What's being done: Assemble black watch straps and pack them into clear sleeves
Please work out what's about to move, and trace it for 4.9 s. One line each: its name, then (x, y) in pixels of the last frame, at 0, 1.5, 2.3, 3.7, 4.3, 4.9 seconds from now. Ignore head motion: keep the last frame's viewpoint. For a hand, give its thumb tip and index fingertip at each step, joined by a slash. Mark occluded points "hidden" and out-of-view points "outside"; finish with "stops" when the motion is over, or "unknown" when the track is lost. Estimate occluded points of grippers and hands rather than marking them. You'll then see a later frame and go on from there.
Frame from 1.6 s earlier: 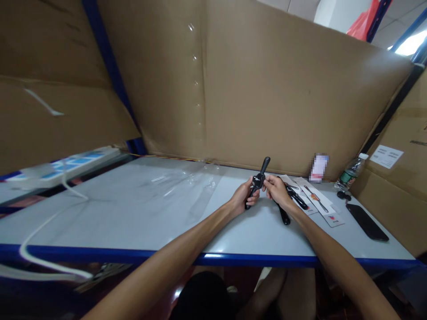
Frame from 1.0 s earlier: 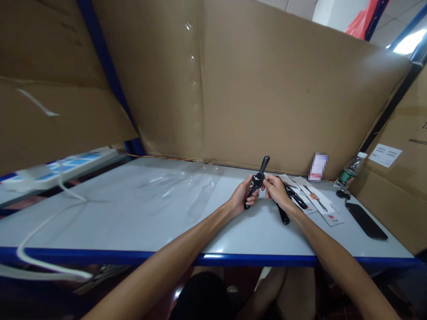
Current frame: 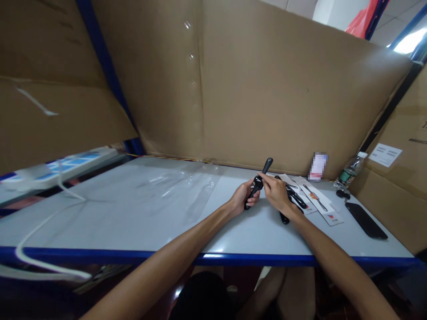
left hand: (255, 178)/(255, 192) (258, 180)/(259, 192) (258, 181)/(259, 191) (262, 177)/(258, 191) (259, 175)/(259, 193) (269, 183)/(261, 194)
right hand: (264, 180)/(255, 173) (259, 182)/(257, 179) (260, 181)/(261, 182) (260, 181)/(260, 183) (259, 182)/(259, 186) (263, 187)/(260, 188)

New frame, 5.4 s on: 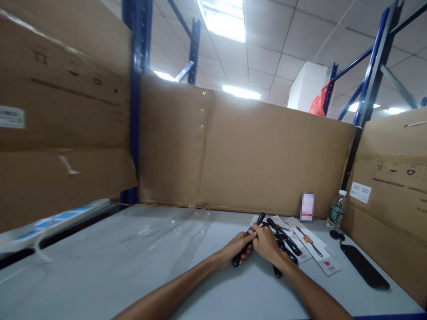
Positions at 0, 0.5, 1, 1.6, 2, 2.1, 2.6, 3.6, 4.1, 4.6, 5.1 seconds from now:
left hand: (258, 231)/(251, 244) (259, 232)/(251, 245) (259, 233)/(250, 246) (259, 233)/(251, 246) (259, 233)/(250, 245) (259, 233)/(250, 245) (258, 232)/(250, 246) (258, 232)/(250, 247) (259, 233)/(250, 246) (248, 219)/(249, 236) (251, 223)/(248, 231)

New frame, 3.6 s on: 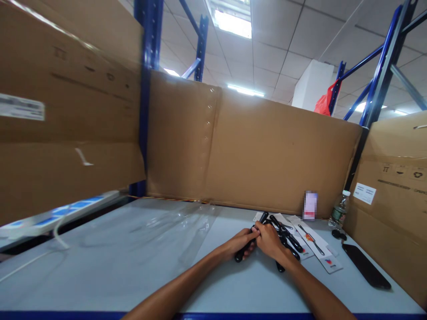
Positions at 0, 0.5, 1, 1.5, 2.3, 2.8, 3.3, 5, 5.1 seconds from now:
black watch: (253, 236) (253, 235) (248, 230) (250, 228) (244, 223) (246, 222) (252, 222) (257, 206) (252, 210)
clear plastic sleeve: (197, 237) (197, 237) (197, 237) (197, 237) (197, 237) (197, 237) (197, 237) (241, 220) (244, 229)
left hand: (262, 229)/(253, 242) (262, 229)/(254, 242) (252, 216)/(252, 232) (255, 219)/(251, 228) (246, 211)/(249, 227) (247, 212)/(253, 224) unknown
right hand: (255, 229)/(253, 232) (254, 229)/(253, 232) (253, 228)/(252, 229) (252, 226)/(250, 230) (253, 224)/(253, 232) (238, 231)/(241, 237) (242, 227)/(244, 236) (257, 214)/(256, 225) (255, 217)/(254, 227)

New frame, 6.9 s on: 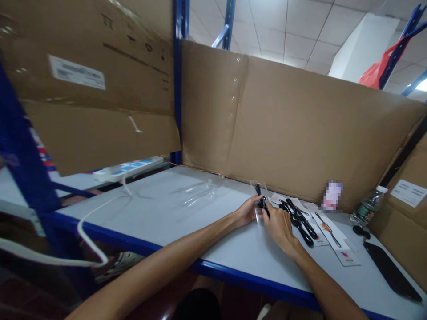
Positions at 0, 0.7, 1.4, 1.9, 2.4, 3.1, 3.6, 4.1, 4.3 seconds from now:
black watch: (262, 202) (251, 197) (242, 193) (239, 192) (239, 192) (244, 194) (236, 185) (235, 184) (240, 183)
clear plastic sleeve: (261, 204) (252, 200) (245, 197) (242, 196) (241, 194) (247, 194) (238, 184) (238, 182) (242, 181)
white printed watch card: (332, 235) (328, 227) (326, 220) (290, 239) (281, 242) (270, 246) (255, 236) (255, 226) (255, 222)
right hand: (265, 211)/(264, 202) (314, 207)/(315, 207) (325, 208)/(325, 208) (271, 215)/(268, 220) unknown

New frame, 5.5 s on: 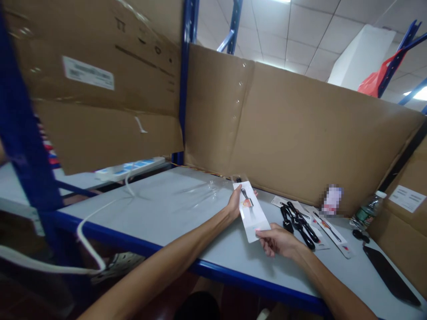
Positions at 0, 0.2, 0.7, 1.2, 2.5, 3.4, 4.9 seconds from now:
white printed watch card: (252, 212) (256, 206) (256, 204) (258, 208) (257, 210) (254, 208) (254, 208)
clear plastic sleeve: (204, 194) (204, 194) (204, 194) (204, 194) (210, 191) (212, 190) (219, 186)
left hand: (243, 185)/(253, 187) (252, 188)/(262, 194) (253, 190)/(260, 194) (261, 197)/(261, 203) (220, 191)/(221, 189) (221, 190)/(222, 190) (224, 187)/(226, 183)
right hand: (253, 233)/(259, 241) (253, 228)/(259, 238) (256, 220)/(262, 233) (258, 217)/(263, 232) (260, 221)/(259, 226) (280, 216)/(281, 213) (282, 217)/(283, 213)

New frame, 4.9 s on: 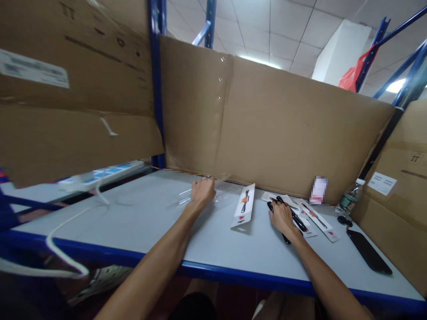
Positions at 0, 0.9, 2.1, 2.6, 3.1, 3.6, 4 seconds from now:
clear plastic sleeve: (206, 187) (226, 171) (280, 189) (265, 179) (254, 182) (255, 177) (252, 180)
left hand: (211, 187)/(213, 183) (226, 177)/(229, 171) (262, 201)/(260, 204) (255, 196)/(253, 197) (253, 182)/(257, 184) (249, 175)/(256, 177) (251, 179)/(252, 181)
right hand: (271, 211)/(272, 207) (271, 211)/(272, 207) (289, 186)/(290, 196) (255, 211)/(259, 210) (251, 208)/(252, 212) (270, 200)/(270, 200) (271, 210)/(273, 205)

